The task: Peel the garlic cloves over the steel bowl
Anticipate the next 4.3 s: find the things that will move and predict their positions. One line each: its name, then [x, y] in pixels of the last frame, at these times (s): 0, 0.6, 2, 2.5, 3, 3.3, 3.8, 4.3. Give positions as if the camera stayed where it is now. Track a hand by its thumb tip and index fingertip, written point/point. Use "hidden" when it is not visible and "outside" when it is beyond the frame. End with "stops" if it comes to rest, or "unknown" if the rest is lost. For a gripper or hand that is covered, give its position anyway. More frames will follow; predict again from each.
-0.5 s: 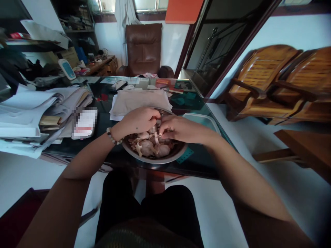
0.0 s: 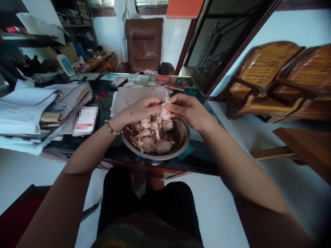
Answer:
garlic bulb: [165, 113] [160, 112] [159, 114] [163, 118] [167, 123] stops
left hand: [163, 107]/[164, 109] [156, 117]/[163, 108] [156, 114]/[159, 114] [154, 115]/[157, 108] [158, 114]/[159, 108] [158, 115]/[159, 110] [158, 109]/[161, 105] [163, 118]/[162, 113]
right hand: [165, 107]/[169, 106] [159, 115]/[161, 110] [160, 113]/[159, 110] [163, 114]/[162, 118] [160, 111]/[158, 116] [162, 113]/[159, 117] [164, 112]/[161, 114] [161, 114]/[159, 116]

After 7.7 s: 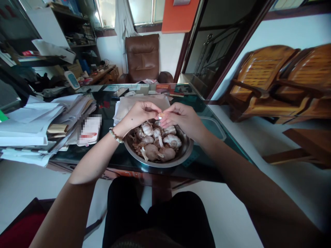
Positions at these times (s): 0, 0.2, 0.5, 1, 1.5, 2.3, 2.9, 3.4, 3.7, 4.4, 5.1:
left hand: [159, 115]/[162, 113] [159, 113]/[160, 111] [159, 115]/[159, 114] [158, 115]/[156, 116] [157, 119]/[156, 121] [164, 115]/[160, 113] [159, 114]/[157, 112] [162, 122]/[161, 121] [159, 122]/[159, 121] [158, 125]/[158, 125] [157, 123]/[157, 122]
right hand: [161, 115]/[164, 115] [162, 113]/[165, 114] [162, 113]/[166, 114] [163, 114]/[165, 115] [161, 113]/[166, 115] [162, 113]/[166, 108] [164, 122]/[161, 123] [159, 121]/[161, 125] [163, 125]/[163, 128] [159, 121]/[161, 122] [164, 120]/[162, 121]

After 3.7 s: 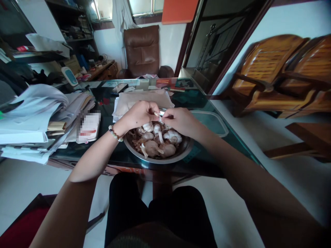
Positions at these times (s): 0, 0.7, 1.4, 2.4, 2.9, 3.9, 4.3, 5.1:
left hand: [160, 118]/[160, 117] [158, 120]/[158, 120] [157, 119]/[157, 118] [163, 118]/[159, 113] [167, 114]/[160, 111] [160, 113]/[162, 115] [164, 113]/[165, 113] [164, 115]/[163, 113]
right hand: [164, 121]/[163, 124] [159, 117]/[161, 118] [164, 115]/[162, 117] [163, 112]/[162, 110] [166, 111]/[161, 113] [165, 112]/[163, 115] [166, 111]/[165, 114] [169, 111]/[167, 113]

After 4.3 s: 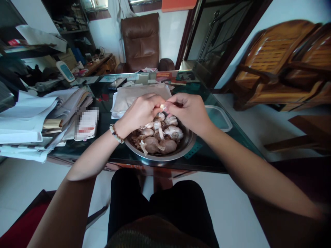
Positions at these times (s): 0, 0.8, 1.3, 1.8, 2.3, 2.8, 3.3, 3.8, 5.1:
left hand: [164, 108]/[165, 108] [163, 110]/[162, 107] [168, 108]/[160, 102] [168, 111]/[159, 105] [168, 111]/[160, 108] [168, 112]/[161, 109] [169, 112]/[161, 107] [166, 111]/[160, 109] [164, 110]/[160, 105]
right hand: [166, 105]/[164, 109] [169, 105]/[167, 108] [173, 103]/[172, 105] [166, 105]/[163, 107] [163, 106]/[166, 107] [163, 106]/[165, 108] [165, 105]/[165, 108] [166, 108]/[161, 110] [169, 107]/[166, 107]

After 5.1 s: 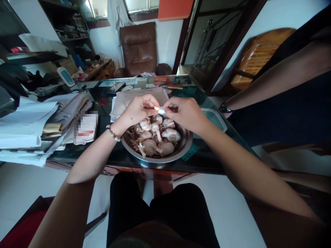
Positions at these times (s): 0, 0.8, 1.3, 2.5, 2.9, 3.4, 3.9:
right hand: [167, 110]/[163, 111] [162, 110]/[158, 103] [163, 108]/[158, 112] [162, 110]/[156, 113] [162, 112]/[157, 115] [164, 111]/[160, 114] [170, 108]/[167, 110]

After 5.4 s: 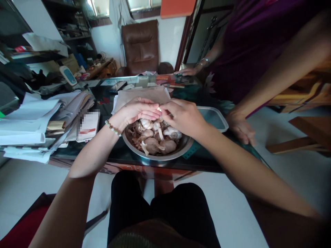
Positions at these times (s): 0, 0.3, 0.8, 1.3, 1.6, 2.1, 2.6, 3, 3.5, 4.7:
left hand: [161, 106]/[159, 108] [160, 107]/[161, 109] [162, 112]/[162, 110] [161, 111]/[159, 106] [160, 112]/[161, 111] [163, 110]/[163, 105] [159, 110]/[162, 104] [161, 113]/[163, 111] stops
right hand: [163, 110]/[161, 113] [164, 107]/[159, 109] [172, 103]/[168, 105] [164, 111]/[162, 114] [165, 108]/[160, 111] [167, 110]/[166, 112] [167, 120]/[165, 124] [164, 110]/[160, 112] [164, 110]/[160, 113] [163, 111]/[161, 114]

